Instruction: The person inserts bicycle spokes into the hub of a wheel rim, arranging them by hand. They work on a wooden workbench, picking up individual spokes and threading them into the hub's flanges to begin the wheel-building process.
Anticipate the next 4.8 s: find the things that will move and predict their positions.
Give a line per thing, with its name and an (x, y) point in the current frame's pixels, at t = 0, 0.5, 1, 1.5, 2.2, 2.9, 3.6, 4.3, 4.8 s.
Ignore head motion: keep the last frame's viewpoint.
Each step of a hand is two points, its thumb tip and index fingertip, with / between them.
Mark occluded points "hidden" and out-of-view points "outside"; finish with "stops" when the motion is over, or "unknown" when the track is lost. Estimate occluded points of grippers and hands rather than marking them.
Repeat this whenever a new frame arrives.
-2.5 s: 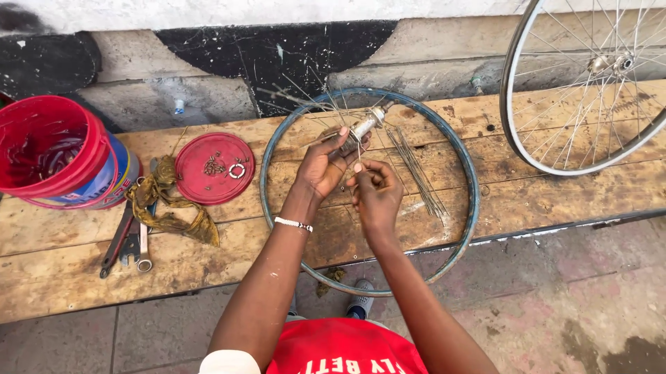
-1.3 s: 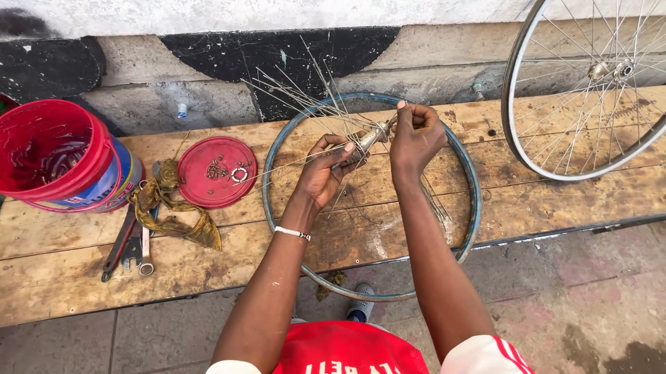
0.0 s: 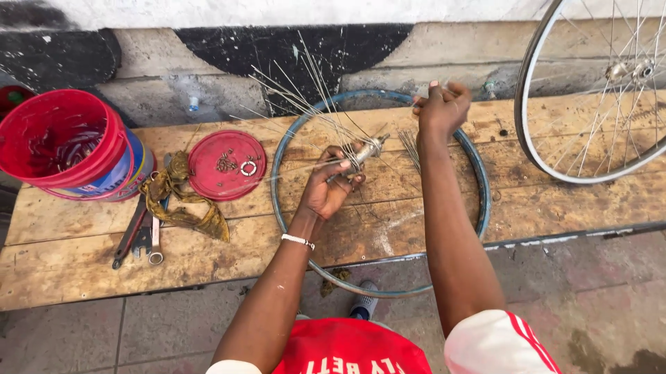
silver wheel hub with spokes: (363, 154) (353, 159) (342, 162) (342, 167) (335, 161) (334, 161) (338, 162) (340, 153) (335, 162)
thin metal spoke: (411, 107) (438, 114) (431, 171) hidden hidden hidden hidden hidden hidden
left hand: (348, 165)/(341, 156) (334, 167)/(330, 158) (331, 169)/(319, 162) (337, 179)/(319, 171) (334, 156)/(312, 140) (335, 157)/(308, 117) (331, 155)/(307, 117) (333, 143)/(309, 119) (324, 149)/(308, 124)
right hand: (435, 85)/(448, 87) (412, 91)/(415, 94) (410, 159)/(408, 158) (358, 148)/(346, 139) (343, 145)/(348, 145) (335, 130)/(339, 133) (337, 109)/(336, 109) (330, 176)/(320, 168) (354, 169)/(336, 143)

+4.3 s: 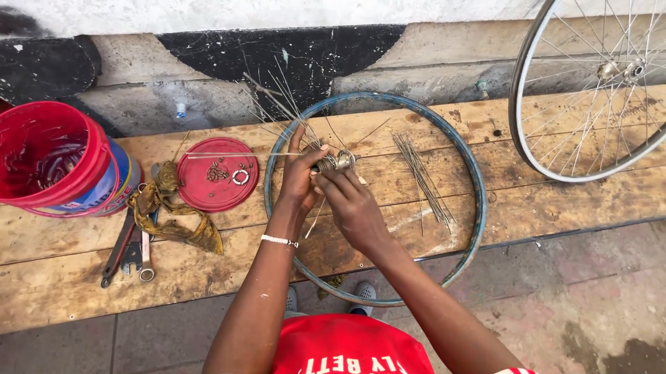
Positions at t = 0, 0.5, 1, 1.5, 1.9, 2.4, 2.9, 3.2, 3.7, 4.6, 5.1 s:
silver wheel hub with spokes: (335, 162) (331, 172) (333, 171) (330, 170) (324, 176) (326, 178) (326, 177) (327, 176) (329, 174) (325, 168) (331, 171)
thin metal spoke: (317, 211) (314, 207) (315, 199) (350, 160) (424, 177) hidden hidden hidden hidden hidden hidden
left hand: (327, 152)/(302, 127) (319, 159)/(302, 132) (322, 162)/(301, 129) (318, 162)/(299, 124) (304, 166)/(293, 130) (306, 166)/(300, 129) (312, 167)/(304, 127) (312, 166)/(304, 124) (313, 162)/(314, 123) (295, 124)/(312, 119) (295, 125)/(318, 120)
right hand: (326, 188)/(316, 180) (350, 180)/(331, 155) (357, 145)/(357, 151) (366, 148)/(367, 147) (440, 150)/(440, 150) (361, 141)/(361, 163) (357, 143)/(359, 147) (369, 143)/(369, 147) (328, 151)/(327, 155) (329, 158)/(325, 161) (354, 164)/(349, 157)

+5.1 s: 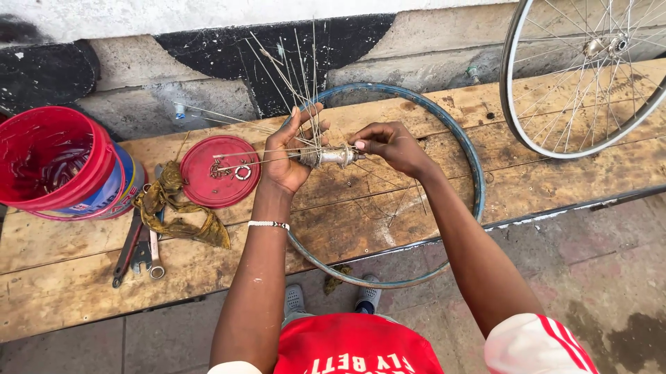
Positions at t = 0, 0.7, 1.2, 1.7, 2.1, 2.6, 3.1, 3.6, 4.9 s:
silver wheel hub with spokes: (332, 156) (317, 150) (319, 152) (327, 152) (340, 160) (353, 160) (350, 147) (349, 146) (349, 152)
thin metal spoke: (286, 150) (376, 143) (430, 158) hidden hidden hidden hidden hidden hidden
left hand: (295, 111)/(317, 107) (277, 109)/(300, 102) (279, 114)/(301, 105) (285, 116)/(306, 102) (306, 123)/(328, 106) (329, 129)/(346, 110) (323, 124)/(332, 100) (316, 116)/(329, 97) (309, 124)/(324, 103)
right hand: (354, 146)/(349, 140) (401, 135)/(399, 131) (438, 144)/(439, 146) (414, 120)/(404, 125) (375, 114)/(376, 123) (375, 105)/(376, 103) (398, 124)/(405, 127) (379, 132)/(382, 131) (286, 163)/(290, 163)

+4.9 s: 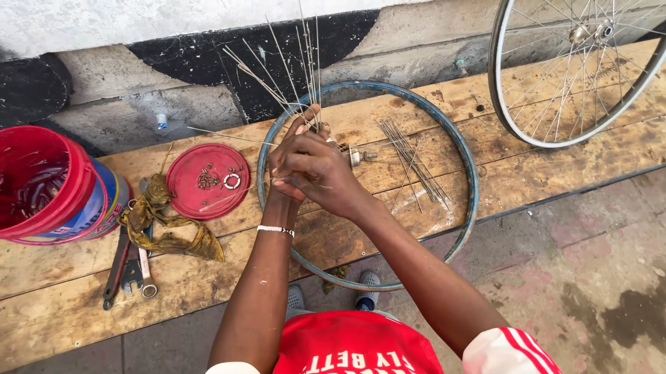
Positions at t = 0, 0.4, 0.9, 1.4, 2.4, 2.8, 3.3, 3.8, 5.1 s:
silver wheel hub with spokes: (339, 158) (334, 155) (328, 154) (328, 150) (319, 151) (321, 150) (323, 150) (340, 150) (339, 148)
left hand: (296, 131)/(311, 109) (287, 143)/(306, 108) (288, 128)/(298, 105) (292, 128)/(301, 105) (282, 126)/(292, 105) (285, 127)/(293, 104) (288, 127)/(296, 104) (307, 127)/(313, 104) (297, 125)/(310, 103)
right hand: (275, 178)/(278, 177) (262, 176)/(253, 172) (255, 202)/(251, 183) (312, 160)/(305, 165) (362, 111)/(359, 110) (364, 118)/(352, 136) (341, 124)/(342, 135) (355, 109)/(367, 89) (377, 116)/(363, 123)

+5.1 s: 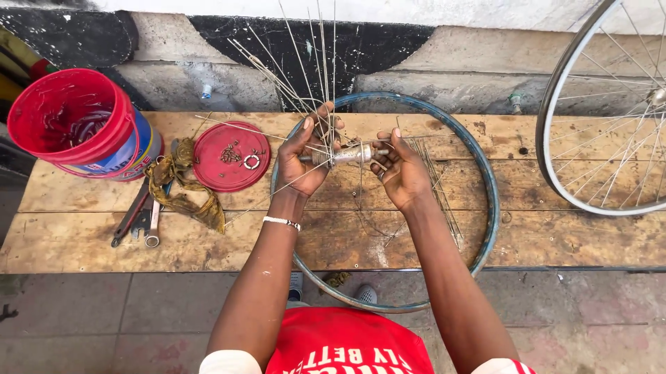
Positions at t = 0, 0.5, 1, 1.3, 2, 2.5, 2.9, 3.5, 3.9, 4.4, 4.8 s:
silver wheel hub with spokes: (348, 155) (348, 148) (349, 149) (366, 149) (363, 150) (361, 150) (366, 150) (364, 151) (373, 146) (367, 157) (370, 155)
left hand: (311, 122)/(331, 104) (311, 114)/(333, 98) (320, 112)/(340, 96) (327, 115)/(346, 100) (328, 112)/(350, 99) (328, 109)/(350, 99) (331, 108)/(353, 98) (324, 110)/(354, 98) (313, 108)/(349, 96) (297, 111)/(346, 101) (317, 108)/(359, 104)
right hand: (396, 132)/(382, 136) (380, 129)/(388, 142) (343, 137)/(345, 135) (266, 174)/(260, 173) (364, 140)/(364, 132) (358, 141)/(359, 132) (364, 141)/(365, 137) (362, 140)/(358, 130) (319, 140)/(309, 135) (253, 141)/(240, 142) (227, 149)/(200, 139)

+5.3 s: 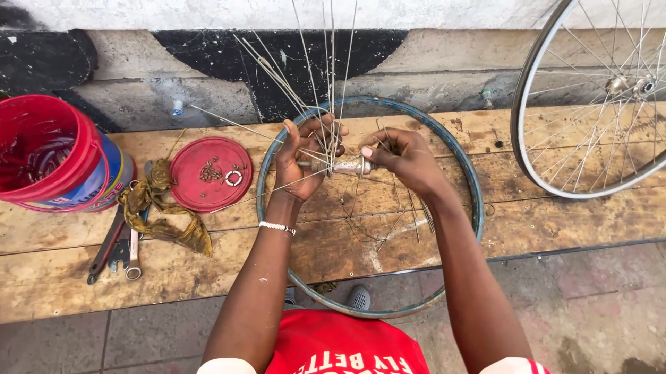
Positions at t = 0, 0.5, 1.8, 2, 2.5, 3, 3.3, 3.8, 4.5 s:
silver wheel hub with spokes: (348, 165) (344, 165) (336, 165) (332, 165) (333, 168) (333, 173) (327, 183) (326, 180) (350, 183)
thin metal spoke: (331, 157) (331, 158) (389, 161) (428, 150) (430, 172) hidden hidden hidden hidden
left hand: (284, 123)/(326, 117) (283, 121)/(325, 118) (276, 125)/(315, 122) (272, 129)/(309, 126) (283, 134)/(311, 127) (276, 139)/(309, 137) (258, 153)/(296, 147) (296, 142)/(293, 123) (341, 173)/(293, 152)
right hand: (365, 156)/(364, 145) (363, 154)/(363, 148) (425, 141)/(422, 144) (466, 144)/(462, 144) (426, 142)/(419, 143) (360, 149)/(340, 183) (355, 174)/(347, 181) (343, 162)/(348, 150) (361, 159)/(374, 146)

